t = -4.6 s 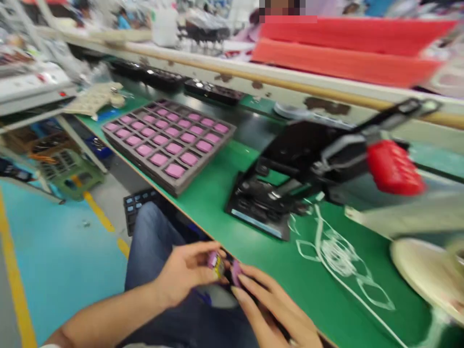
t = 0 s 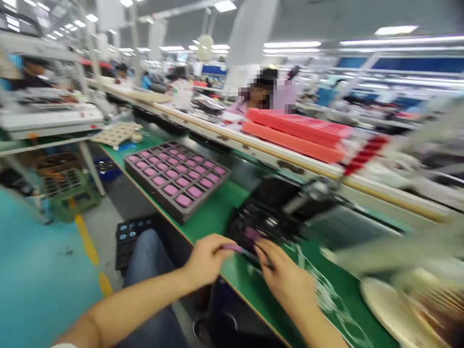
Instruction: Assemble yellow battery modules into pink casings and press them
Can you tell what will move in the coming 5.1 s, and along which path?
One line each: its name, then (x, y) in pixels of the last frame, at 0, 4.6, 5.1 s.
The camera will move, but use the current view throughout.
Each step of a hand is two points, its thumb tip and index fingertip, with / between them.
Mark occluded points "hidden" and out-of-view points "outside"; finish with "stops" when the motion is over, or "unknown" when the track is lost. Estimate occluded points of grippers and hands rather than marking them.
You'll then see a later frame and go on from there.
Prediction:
left hand: (235, 256)/(242, 253) (177, 136)/(175, 135) (156, 169)/(162, 172)

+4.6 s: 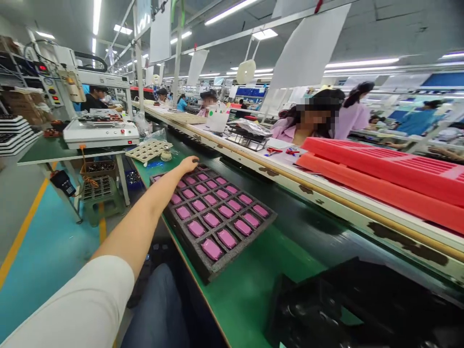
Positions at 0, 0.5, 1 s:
pink casing with yellow battery: hidden (174, 213) outside
left hand: (204, 158)/(201, 156) (175, 202)/(182, 205) outside

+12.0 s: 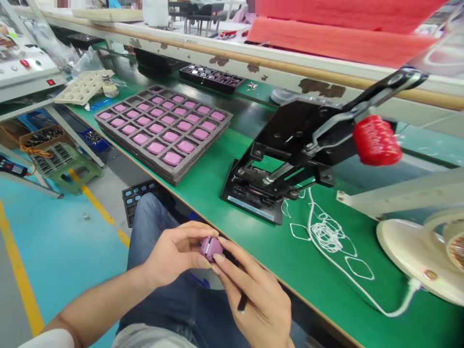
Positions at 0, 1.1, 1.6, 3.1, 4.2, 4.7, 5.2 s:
pink casing with yellow battery: (208, 248) (212, 251) (227, 259) (222, 203) hidden hidden hidden
black tweezers: (243, 302) hidden (250, 257) hidden hidden hidden hidden
left hand: (210, 267)/(211, 234) (211, 246)/(212, 232) (218, 249)/(233, 254) (222, 204)/(227, 196) (264, 211)/(279, 193) unknown
right hand: (222, 267)/(214, 257) (212, 259)/(215, 269) (238, 249)/(233, 273) (258, 194)/(255, 181) (156, 112)/(162, 108) (125, 98)/(132, 95) outside

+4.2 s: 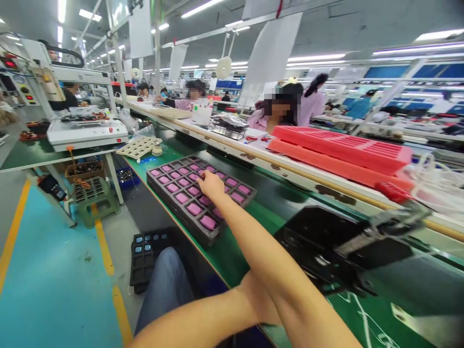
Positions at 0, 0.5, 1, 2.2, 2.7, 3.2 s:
pink casing with yellow battery: hidden hidden hidden hidden (198, 148) (245, 297)
black tweezers: hidden hidden (426, 141) hidden hidden outside
right hand: (196, 179)/(201, 176) (174, 163)/(179, 161) (374, 144)/(370, 160) unknown

